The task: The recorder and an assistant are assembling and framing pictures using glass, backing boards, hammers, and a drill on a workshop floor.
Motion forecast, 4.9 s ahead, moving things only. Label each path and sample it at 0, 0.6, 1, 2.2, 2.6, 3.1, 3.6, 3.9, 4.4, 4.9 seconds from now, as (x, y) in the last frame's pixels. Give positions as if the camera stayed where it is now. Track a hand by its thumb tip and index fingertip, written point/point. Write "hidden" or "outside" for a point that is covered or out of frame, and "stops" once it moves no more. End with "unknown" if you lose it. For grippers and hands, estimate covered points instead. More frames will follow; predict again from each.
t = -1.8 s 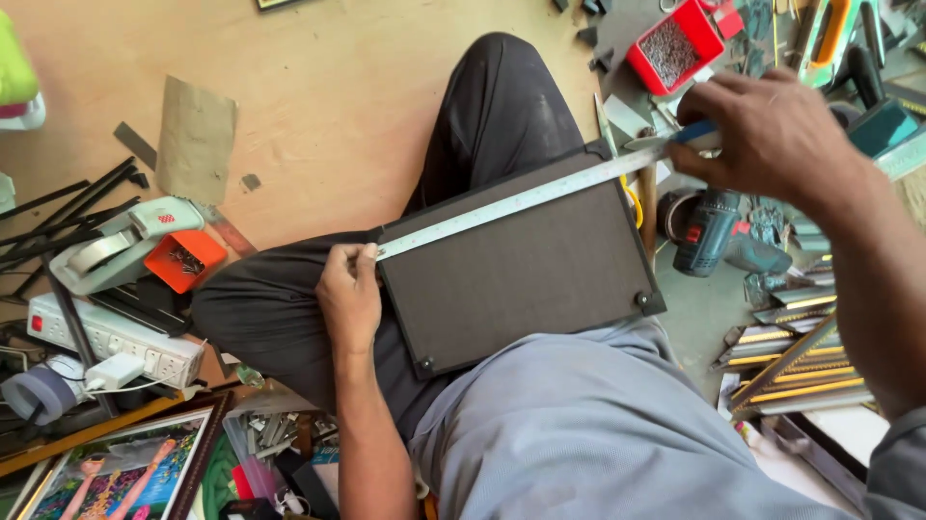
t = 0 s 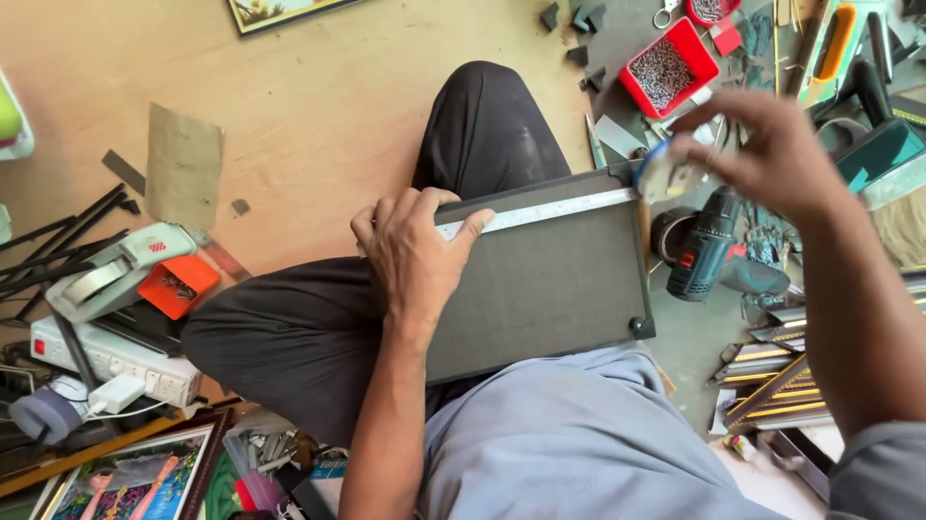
black picture frame with backing board: (528, 274) (523, 271) (500, 275) (497, 288) (498, 288) (500, 290) (546, 267) (547, 263) (556, 253) (548, 237)
blue and white tape measure: (666, 170) (567, 118) (549, 112) (544, 122) (545, 126) (545, 129) (611, 126) (600, 123) (595, 115) (591, 129)
thin metal marking nail: hidden hidden hidden hidden (483, 206) (486, 201) (522, 181) (599, 148) (636, 136) hidden
left hand: (491, 218)/(454, 207) (485, 219)/(450, 209) (477, 215)/(439, 210) (469, 211)/(440, 213) (470, 211)/(441, 212) (469, 213)/(439, 216) (504, 184)/(489, 185) (555, 140)/(541, 139) (582, 128)/(591, 91) (507, 213)/(465, 139)

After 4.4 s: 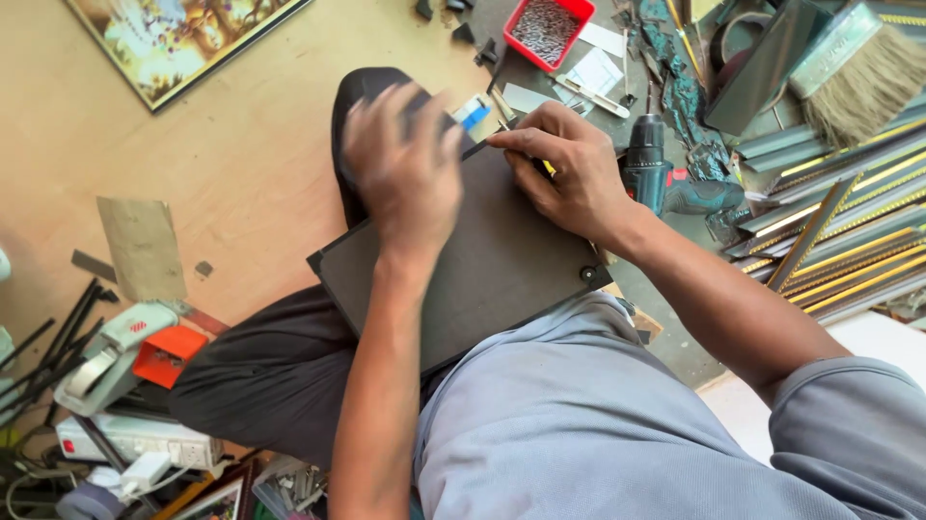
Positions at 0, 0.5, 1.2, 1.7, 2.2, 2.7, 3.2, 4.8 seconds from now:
black picture frame with backing board: (463, 253) (466, 238) (487, 218) (486, 229) (493, 230) (476, 240) (473, 228) (451, 207)
metal ring hanger: hidden hidden hidden hidden hidden outside (475, 202) (399, 210)
left hand: (455, 132)/(443, 97) (421, 227)/(363, 172) (430, 209)/(387, 170) (438, 217)/(401, 174) (443, 216)/(405, 175) (431, 221)/(393, 176) (434, 221)/(395, 174) unknown
right hand: (515, 156)/(496, 140) (608, 109)/(609, 104) outside unknown

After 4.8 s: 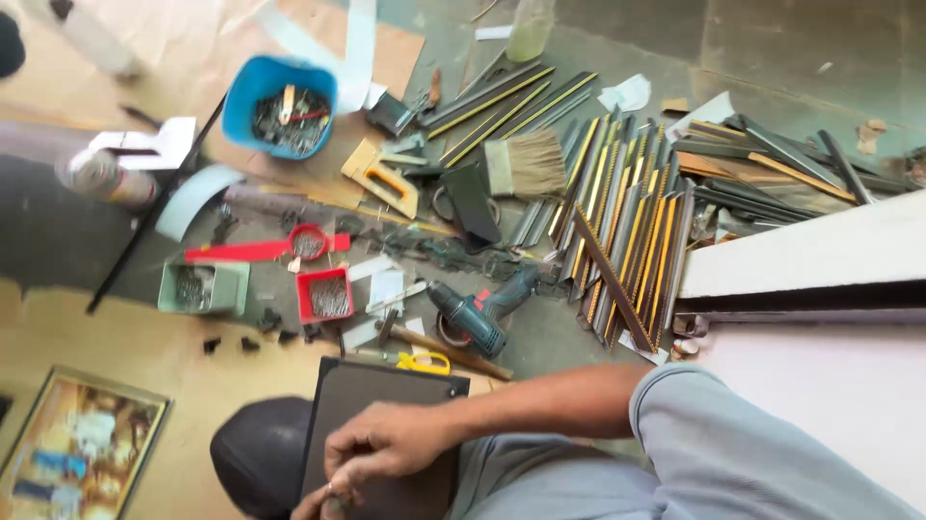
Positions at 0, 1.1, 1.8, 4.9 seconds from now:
black picture frame with backing board: (383, 441) (383, 441) (405, 474) (427, 453)
metal ring hanger: (336, 504) (356, 478) (370, 443) (335, 468)
right hand: (344, 482)/(343, 478) (368, 469)/(353, 464) (370, 440)/(365, 438) unknown

